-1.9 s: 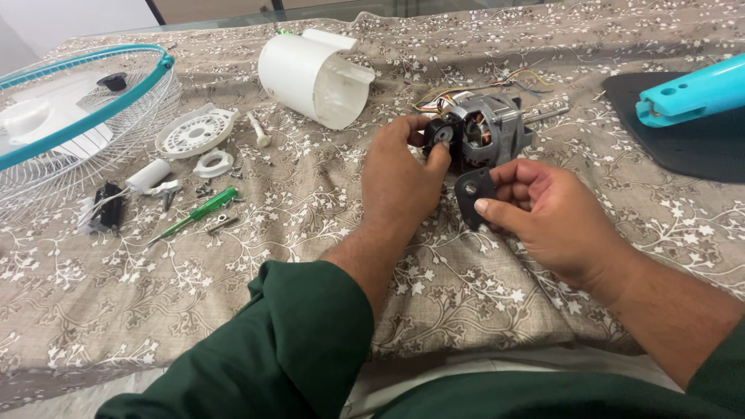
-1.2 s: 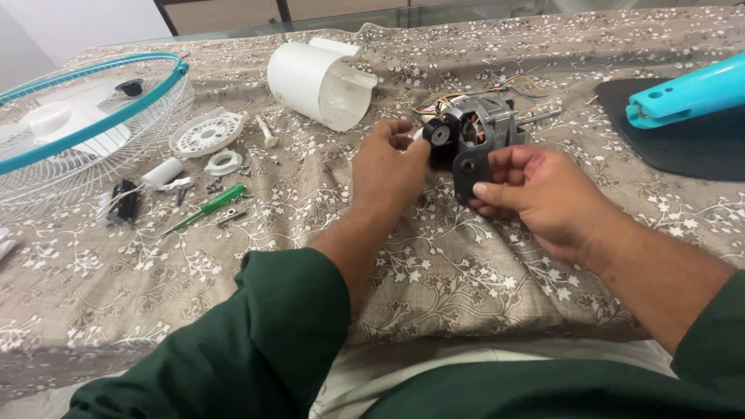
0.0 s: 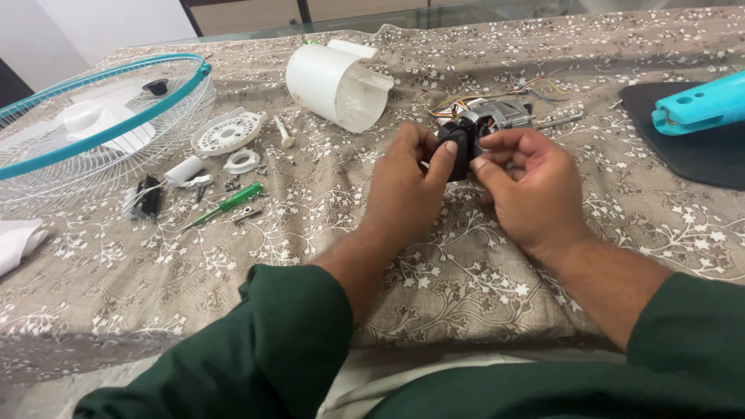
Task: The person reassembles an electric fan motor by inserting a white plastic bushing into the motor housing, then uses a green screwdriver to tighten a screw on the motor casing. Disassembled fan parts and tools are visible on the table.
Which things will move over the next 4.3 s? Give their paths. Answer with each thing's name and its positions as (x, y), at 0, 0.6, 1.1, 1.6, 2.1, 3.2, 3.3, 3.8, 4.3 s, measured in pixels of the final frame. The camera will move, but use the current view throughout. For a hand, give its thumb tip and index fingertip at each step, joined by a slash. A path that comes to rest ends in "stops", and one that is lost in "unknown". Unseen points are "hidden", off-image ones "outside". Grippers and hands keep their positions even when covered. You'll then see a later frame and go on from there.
black plastic gearbox cover: (454, 152) (328, 210) (311, 212) (311, 212) (311, 212) (311, 212) (311, 212) hidden hidden
teal fan base stand: (708, 105) (708, 105) (708, 105) (708, 105) (708, 105) (708, 105) (708, 105) outside outside
left hand: (453, 145)/(434, 146) (327, 196)/(311, 193) (200, 212)/(181, 206) (127, 254)/(99, 249) (37, 252)/outside (110, 124)/(36, 119) (176, 124)/(138, 105) (379, 159)/(370, 148) (374, 165)/(363, 158)
right hand: (478, 165)/(485, 150) (553, 145)/(574, 130) (439, 182)/(442, 162) (308, 238)/(292, 199) (292, 234)/(289, 202) (303, 215)/(294, 182) (335, 184)/(333, 163) (646, 160)/(705, 108) (725, 164)/outside

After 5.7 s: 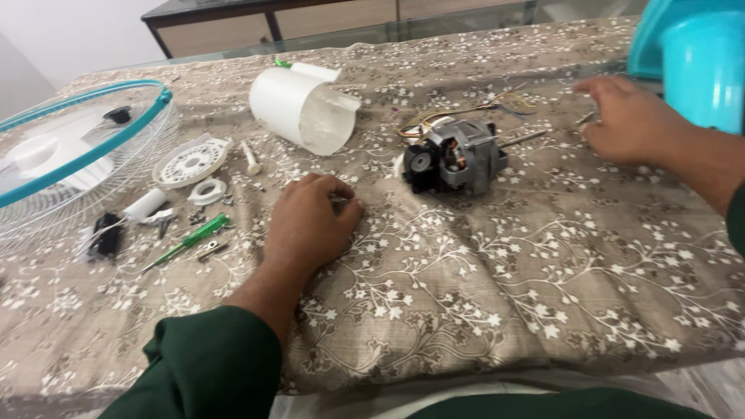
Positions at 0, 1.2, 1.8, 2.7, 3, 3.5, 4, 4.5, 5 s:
thin metal pin: (584, 118) (570, 111) (519, 191) (490, 233) (489, 231) (473, 219) (454, 211) (460, 221) (465, 220)
left hand: (359, 207)/(348, 199) (360, 203)/(350, 197) (376, 210)/(367, 190) (489, 241)/(477, 237) (480, 227)/(470, 246) (469, 217)/(458, 216) (452, 209)/(445, 207) (457, 221)/(446, 219) (458, 215)/(443, 225)
right hand: (588, 129)/(584, 85) (581, 129)/(576, 117) (521, 185)/(526, 187) (499, 223)/(495, 224) (495, 235)/(493, 224) (485, 210)/(484, 221) (468, 208)/(465, 208) (476, 222)/(474, 212) (480, 222)/(478, 212)

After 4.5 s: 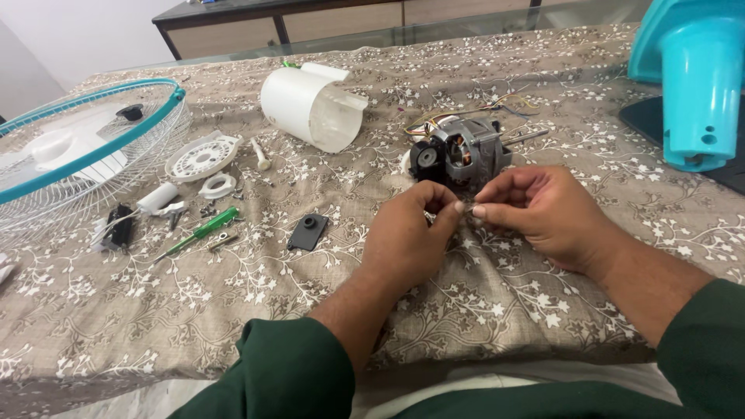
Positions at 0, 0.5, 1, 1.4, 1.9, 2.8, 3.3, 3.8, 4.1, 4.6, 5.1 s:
thin metal pin: (468, 207) (473, 205) (473, 206) (471, 207) (470, 208) (477, 193) (473, 206) (471, 202) (472, 208) (471, 208) (478, 207)
right hand: (482, 213)/(480, 203) (486, 212)/(484, 202) (488, 211)/(485, 202) (487, 213)/(484, 202) (488, 212)/(485, 203) (499, 178)/(483, 179) (482, 190)/(468, 213) (484, 195)/(481, 221) (484, 202)/(475, 223) (484, 216)/(480, 224) (480, 214)/(479, 213)

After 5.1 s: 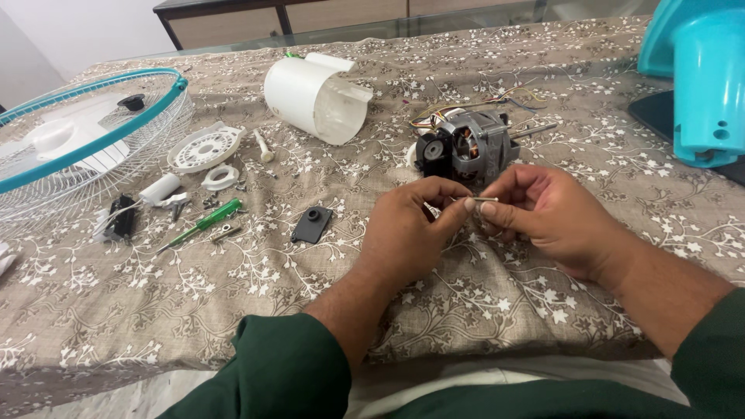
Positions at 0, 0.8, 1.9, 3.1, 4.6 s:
thin metal pin: (483, 199) (482, 180) (487, 176) (487, 181) (471, 204)
left hand: (470, 205)/(464, 198) (474, 184)/(469, 181) (471, 179)/(469, 179) (468, 182)/(464, 188) (454, 187)/(455, 230)
right hand: (485, 206)/(483, 205) (499, 178)/(493, 187) (501, 163)/(490, 176) (501, 186)/(512, 166) (485, 216)/(493, 207)

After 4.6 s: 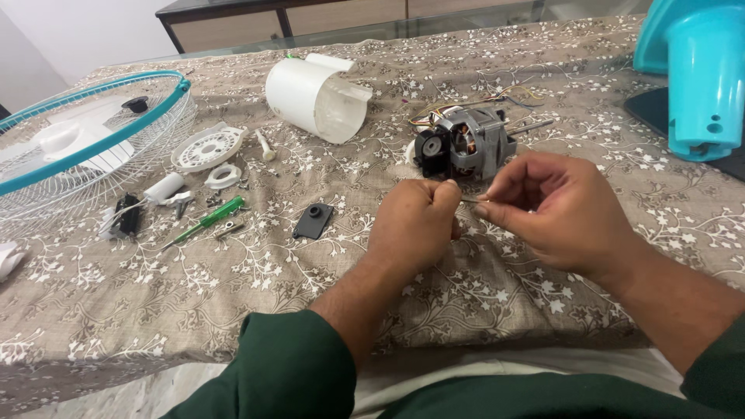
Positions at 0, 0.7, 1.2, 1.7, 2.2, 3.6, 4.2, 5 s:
thin metal pin: (470, 200) (422, 179) (425, 183) (431, 189) (418, 162) hidden hidden hidden
small white plastic gear: (432, 145) (432, 145) (432, 145) (432, 145) (432, 145) (425, 138) (426, 153) (429, 171)
left hand: (453, 184)/(455, 226) (405, 170)/(412, 199) (409, 170)/(414, 200) (417, 175)/(416, 202) (407, 165)/(409, 173) (385, 147)/(404, 140) (406, 137)/(427, 135) (403, 158)/(418, 161)
right hand: (483, 212)/(491, 203) (548, 120)/(540, 121) (544, 114)/(543, 136) (548, 102)/(541, 129) (545, 122)/(542, 137) (543, 110)/(542, 134) (541, 110)/(538, 130) (548, 103)/(543, 129)

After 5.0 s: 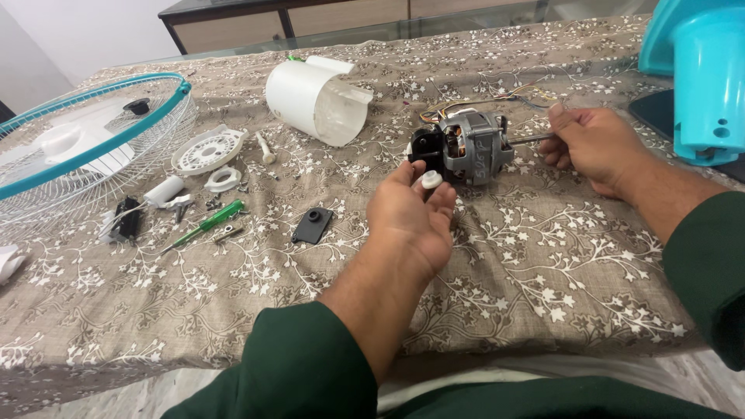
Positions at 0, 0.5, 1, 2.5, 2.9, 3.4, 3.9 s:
small white plastic gear: (431, 179) (435, 184) (351, 190) (336, 202) stops
left hand: (405, 165)/(420, 169) (410, 167)/(427, 173) (334, 156)/(346, 161) (478, 204)/(483, 242) (475, 203)/(471, 230) (467, 200)/(467, 221) (474, 207)/(463, 215)
right hand: (552, 110)/(547, 135) (547, 131)/(543, 147) (552, 119)/(546, 138) (505, 203)/(488, 202) (496, 200)/(489, 205) (499, 200)/(501, 189) (507, 190)/(502, 189)

